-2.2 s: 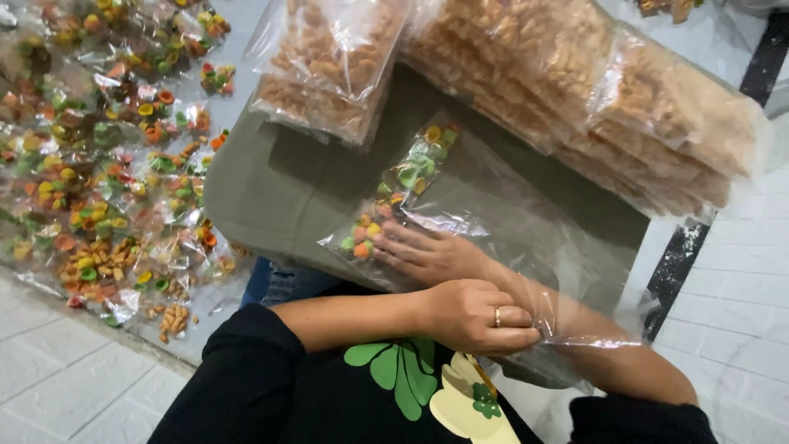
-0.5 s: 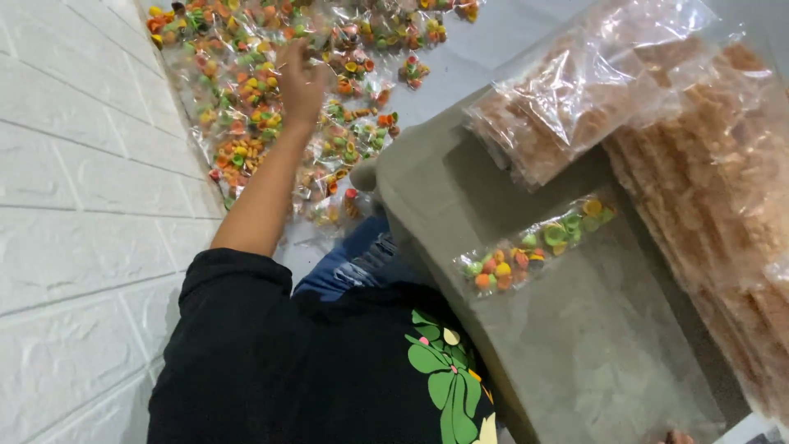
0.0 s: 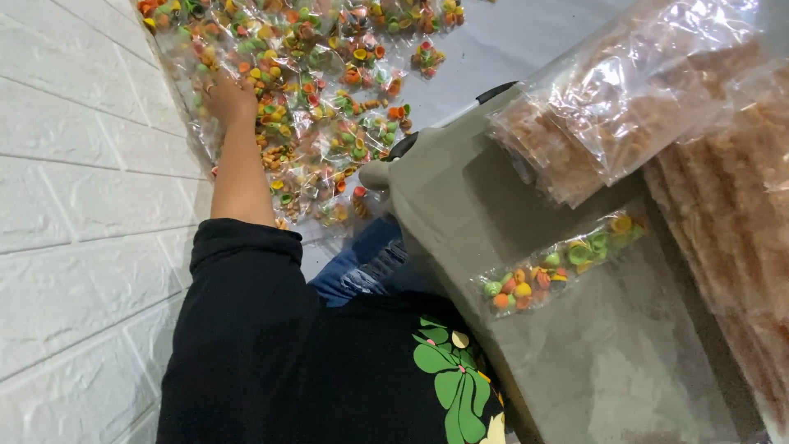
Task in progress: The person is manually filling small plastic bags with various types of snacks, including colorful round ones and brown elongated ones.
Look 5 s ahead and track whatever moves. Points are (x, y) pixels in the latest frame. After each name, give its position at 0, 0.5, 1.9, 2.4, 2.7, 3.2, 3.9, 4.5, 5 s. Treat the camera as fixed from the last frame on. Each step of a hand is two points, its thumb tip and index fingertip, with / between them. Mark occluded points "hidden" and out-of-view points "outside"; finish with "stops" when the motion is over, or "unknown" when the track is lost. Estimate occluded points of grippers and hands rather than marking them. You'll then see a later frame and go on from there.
large clear plastic bag: (604, 345) (604, 345) (604, 345) (604, 345) (604, 345) (604, 345) (604, 345) (604, 345) (598, 370)
small packet of orange and yellow round snacks: hidden (248, 73) outside outside outside outside outside outside outside
left hand: (242, 81)/(219, 69) (265, 83)/(239, 76) outside (578, 443)/outside outside (582, 438)/outside (589, 409)/(607, 414) outside outside

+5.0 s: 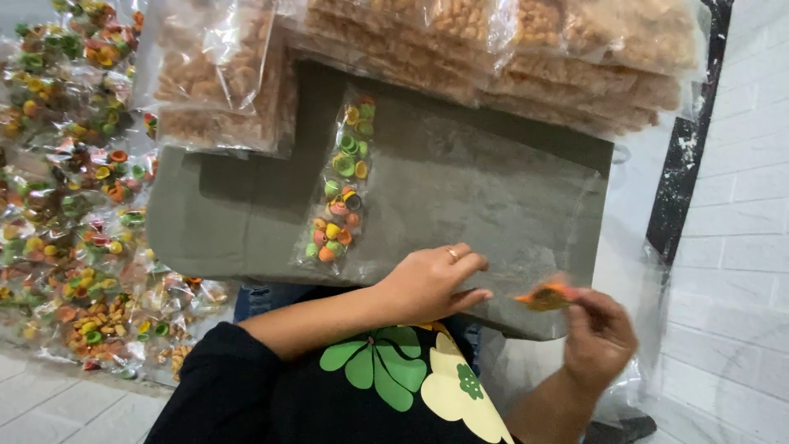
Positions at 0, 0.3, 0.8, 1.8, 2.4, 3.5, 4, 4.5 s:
large clear plastic bag: (450, 216) (461, 211) (460, 217) (447, 218) (442, 213) (469, 203) (448, 213) (448, 213)
small packet of orange and yellow round snacks: (545, 297) (602, 309) (557, 266) (417, 187) (393, 130) (395, 149) stops
left hand: (483, 294)/(481, 266) (477, 276)/(479, 269) (469, 290)/(471, 287) (462, 306)/(462, 300) (466, 300)/(465, 288) (364, 245)/(355, 188) outside (50, 151)/(4, 149)
right hand: (570, 312)/(588, 301) (627, 324)/(651, 310) (575, 267)/(586, 247) (437, 242)/(423, 198) (412, 200)/(400, 148) (577, 271)/(591, 240) unknown

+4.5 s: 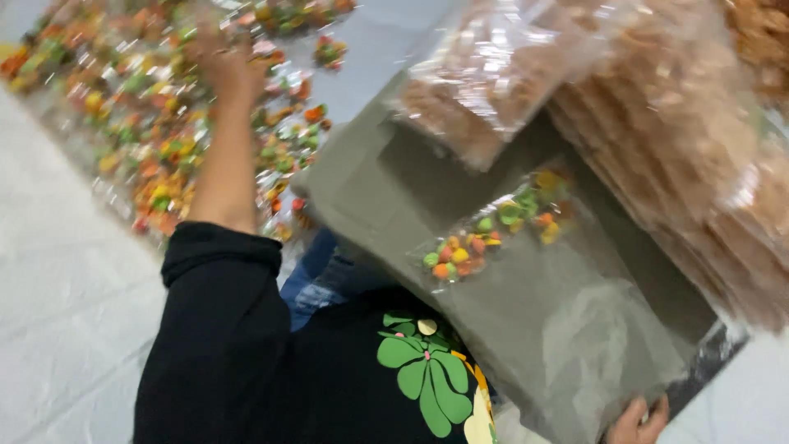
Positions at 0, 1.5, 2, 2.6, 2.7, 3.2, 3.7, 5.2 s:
large clear plastic bag: (567, 314) (567, 314) (567, 314) (567, 314) (567, 314) (567, 314) (567, 314) (589, 312)
small packet of colorful round snacks: (228, 25) (600, 376) (565, 375) (571, 372) (566, 371) (573, 382) (548, 381) (652, 427)
left hand: (250, 48)/(218, 27) (596, 369)/(611, 348) (581, 359)/(614, 310) (580, 377)/(612, 299) (575, 379)/(595, 340) (572, 368)/(588, 382) (557, 354)/(572, 360) (586, 374)/(584, 373)
right hand: (641, 405)/(660, 400) (578, 388)/(616, 347) (557, 378)/(566, 376) (566, 376)/(570, 371) (570, 377)/(573, 373) (569, 388)/(576, 388) (533, 394)/(570, 392) (667, 438)/(686, 427)

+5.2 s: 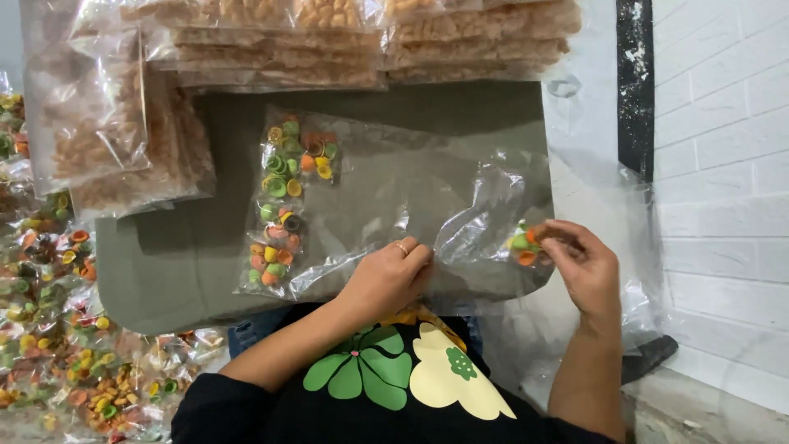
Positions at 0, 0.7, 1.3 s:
large clear plastic bag: (394, 212) (367, 220) (334, 223)
small packet of colorful round snacks: (526, 244) (414, 249) (302, 216)
left hand: (427, 262)/(419, 266) (413, 289)/(409, 285) (388, 300)/(383, 295)
right hand: (541, 243)/(546, 221) (439, 292)/(419, 267) (342, 250)/(312, 225)

